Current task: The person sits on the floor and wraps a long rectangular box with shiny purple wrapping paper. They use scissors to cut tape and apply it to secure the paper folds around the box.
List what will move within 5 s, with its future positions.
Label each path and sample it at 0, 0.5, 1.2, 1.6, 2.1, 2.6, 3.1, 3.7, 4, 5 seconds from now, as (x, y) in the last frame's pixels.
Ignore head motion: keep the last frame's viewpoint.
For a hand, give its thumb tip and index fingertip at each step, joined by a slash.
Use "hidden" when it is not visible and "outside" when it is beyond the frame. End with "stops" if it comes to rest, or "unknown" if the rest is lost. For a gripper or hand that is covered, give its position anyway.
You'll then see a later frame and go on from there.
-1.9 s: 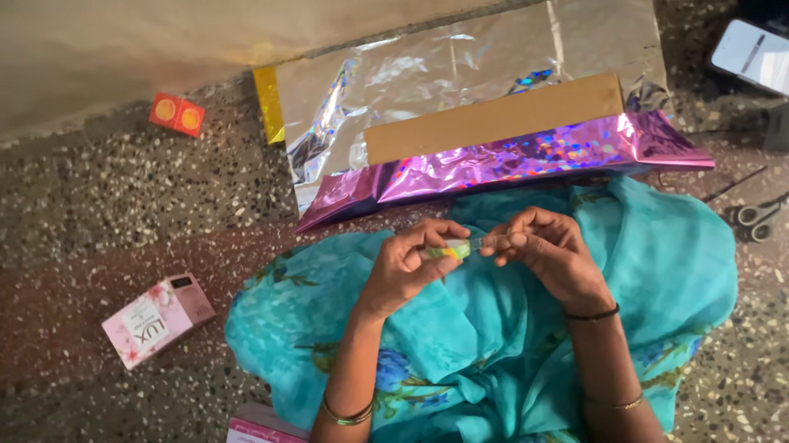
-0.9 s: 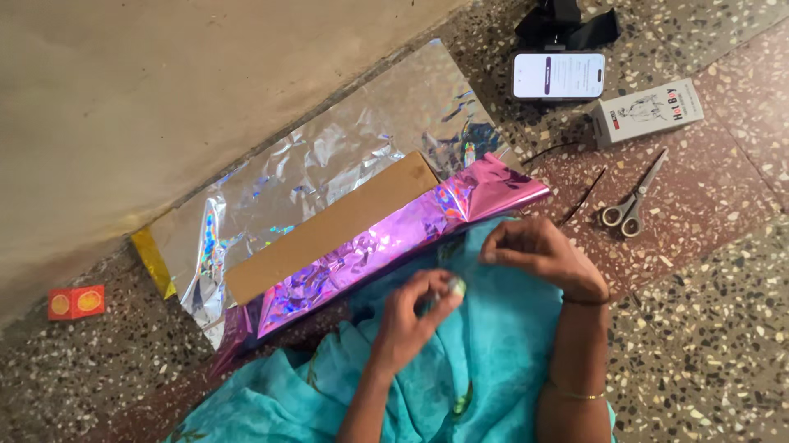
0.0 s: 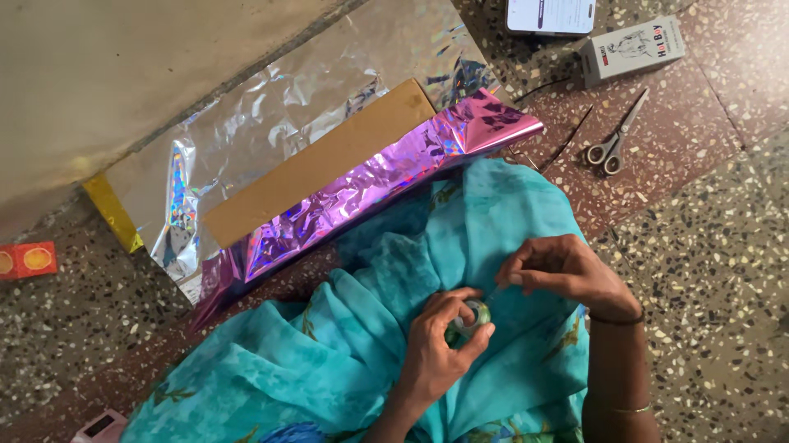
small roll of clear tape: (473, 316) (479, 319) (471, 307) (457, 300) (433, 297) (413, 295) (411, 299) (414, 308) (419, 308) (421, 308)
grey-handled scissors: (619, 134) (619, 134) (619, 134) (608, 131) (654, 201) (494, 337) (474, 339) (465, 337) (464, 334) (463, 327)
left hand: (492, 328)/(467, 323) (491, 335)/(470, 332) (477, 321)/(461, 319) (470, 316)/(452, 315) (437, 313)/(423, 314) (418, 307)/(405, 310) (417, 312)/(405, 315) (421, 318)/(408, 318) (422, 321)/(410, 318) (426, 322)/(414, 320)
right hand: (517, 278)/(511, 279) (529, 272)/(524, 274) (635, 189)/(635, 188) (592, 151)/(616, 146) (650, 241)/(640, 216) (538, 388)/(497, 359) (515, 399)/(485, 364) (499, 394)/(478, 361) (490, 383)/(472, 351) (489, 372)/(472, 346)

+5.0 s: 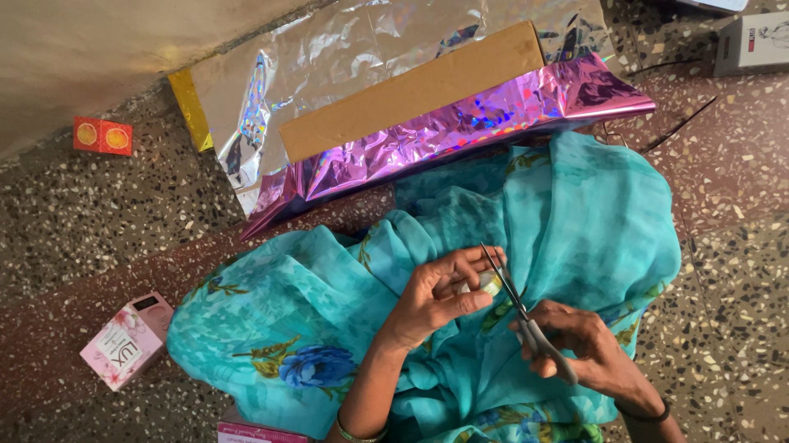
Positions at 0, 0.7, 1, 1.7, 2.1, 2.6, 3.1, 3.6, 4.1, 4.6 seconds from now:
small roll of clear tape: (483, 284) (483, 284) (484, 286) (489, 291) (490, 292) (492, 293) (490, 299) (487, 300) (495, 337) (483, 330)
grey-handled scissors: (523, 314) (525, 312) (526, 314) (528, 315) (529, 316) (530, 318) (724, 264) (670, 259) hidden hidden
short piece of clear tape: hidden hidden hidden hidden hidden hidden (519, 266) (538, 269) (551, 324) (548, 310)
left hand: (486, 299)/(472, 294) (483, 298)/(472, 293) (482, 300)/(472, 297) (487, 305)/(476, 301) (489, 308)/(478, 301) (490, 310)/(479, 304) (480, 313)/(475, 304) (469, 310)/(475, 304) (467, 348)/(480, 336) (451, 337)/(471, 328)
right hand: (531, 362)/(516, 333) (533, 362)/(520, 334) (550, 376)/(518, 334) (553, 374)/(523, 338) (555, 375)/(527, 345) (534, 363)/(533, 349) (694, 302)/(705, 297) (659, 292)/(673, 286) (594, 305)/(602, 289) (546, 311)/(558, 284)

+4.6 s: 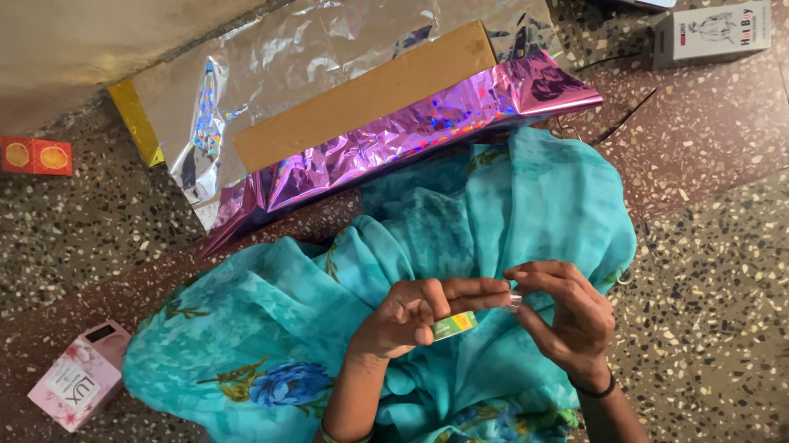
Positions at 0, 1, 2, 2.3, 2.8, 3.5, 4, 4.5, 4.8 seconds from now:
small roll of clear tape: (452, 325) (478, 323) (515, 275) (513, 261) (510, 257) (499, 262) (456, 274) (428, 278) (440, 289)
grey-handled scissors: hidden (618, 253) (618, 253) (618, 253) (618, 253) (618, 253) (635, 247) (656, 241) (670, 236)
short piece of clear tape: (514, 299) (547, 288) (731, 113) (719, 62) (697, 61) (679, 60) stops
left hand: (421, 335)/(441, 324) (455, 332)/(458, 324) (502, 280)/(509, 276) (504, 262)/(504, 265) (502, 258)/(504, 261) (487, 268)/(492, 263) (440, 287)/(450, 279) (420, 298)/(425, 286) (440, 313)/(436, 296)
right hand: (513, 300)/(523, 273) (540, 287)/(541, 280) (712, 125)/(710, 120) (709, 73)/(713, 73) (692, 69)/(705, 72) (700, 161)/(699, 170) (643, 285)/(643, 272) (675, 262)/(682, 242) (607, 276)/(622, 264)

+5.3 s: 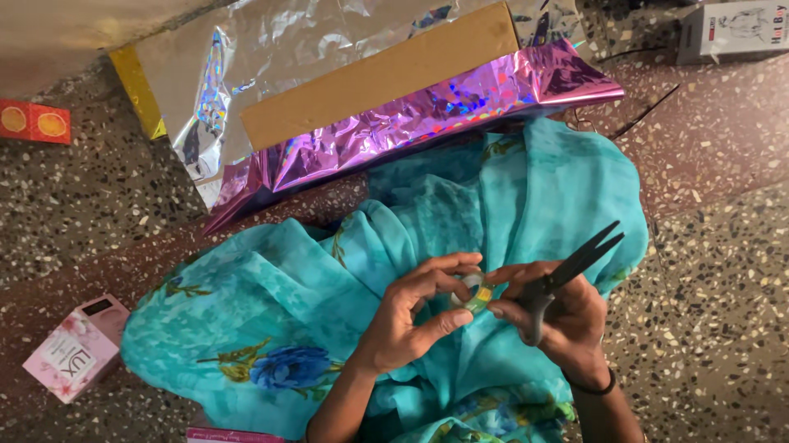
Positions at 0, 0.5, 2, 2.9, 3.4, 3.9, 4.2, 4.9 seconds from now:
small roll of clear tape: (472, 293) (469, 297) (462, 311) (459, 341) (449, 330) (441, 325) (436, 319) (435, 322)
grey-handled scissors: (552, 282) (553, 270) (533, 248) (514, 251) (543, 257) (522, 357) (515, 357) (507, 351)
left hand: (467, 318)/(465, 303) (468, 319)/(462, 306) (471, 338)/(450, 330) (465, 379)/(449, 360) (446, 366)/(436, 347) (432, 357)/(425, 341) (431, 348)/(422, 334) (422, 349)/(417, 337)
right hand: (497, 312)/(519, 276) (501, 300)/(518, 273) (506, 285)/(510, 260) (496, 286)/(494, 263) (519, 305)/(515, 265) (535, 430)/(499, 365) (539, 434)/(500, 379) (532, 425)/(488, 370)

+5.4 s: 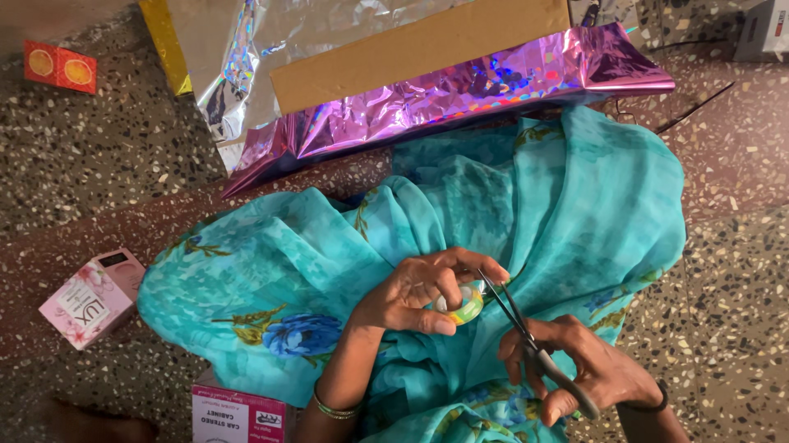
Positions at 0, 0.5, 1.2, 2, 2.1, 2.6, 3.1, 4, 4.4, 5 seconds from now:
small roll of clear tape: (461, 305) (461, 300) (468, 305) (468, 309) (468, 309) (466, 316) (454, 329) (456, 327) (460, 320) (465, 310)
grey-handled scissors: (530, 343) (530, 343) (524, 334) (521, 334) (521, 335) (754, 264) (652, 264) hidden hidden hidden
short piece of clear tape: hidden hidden hidden hidden hidden (509, 281) (518, 289) (517, 297) (518, 289) (522, 278)
left hand: (448, 331)/(439, 318) (448, 327)/(441, 313) (458, 333)/(450, 318) (456, 335)/(447, 321) (455, 335)/(446, 321) (450, 342)/(445, 326) (425, 350)/(437, 336) (424, 342)/(435, 330) (432, 334)/(441, 327) (440, 325)/(447, 316)
right hand: (550, 423)/(507, 359) (549, 423)/(506, 359) (537, 411)/(506, 355) (540, 416)/(527, 370) (539, 416)/(527, 370) (704, 267)/(740, 248) (610, 289)/(644, 256) (595, 296)/(606, 272) (501, 296)/(517, 272) (521, 288)/(525, 279)

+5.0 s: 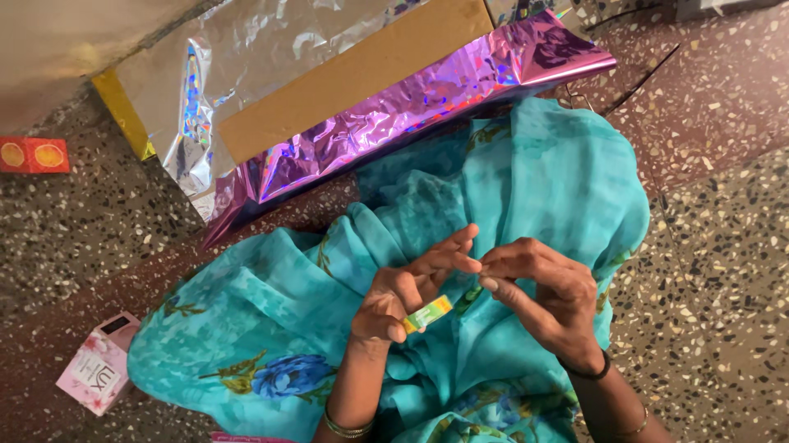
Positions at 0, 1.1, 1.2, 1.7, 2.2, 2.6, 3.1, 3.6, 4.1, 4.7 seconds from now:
small roll of clear tape: (427, 315) (425, 313) (428, 312) (434, 306) (432, 305) (451, 301) (452, 328) (435, 340) (443, 339) (440, 318)
short piece of clear tape: (482, 272) (752, 44) (745, 40) (741, 33) (737, 28) hidden hidden hidden hidden hidden
left hand: (400, 334)/(413, 323) (418, 319)/(417, 321) (413, 316)/(415, 320) (414, 306)/(422, 314) (414, 310)/(422, 312) (427, 326)/(444, 310) (452, 371)/(443, 342) (435, 383)/(421, 359) (440, 382)/(428, 357) (442, 354)/(425, 333)
right hand: (487, 282)/(487, 271) (763, 42)/(756, 50) (757, 37)/(749, 46) (751, 30)/(742, 41) (761, 32)/(731, 47) (711, 174)/(698, 179) (510, 314)/(479, 299) (474, 332)/(463, 317) (474, 319)/(470, 322) (472, 307)/(466, 299)

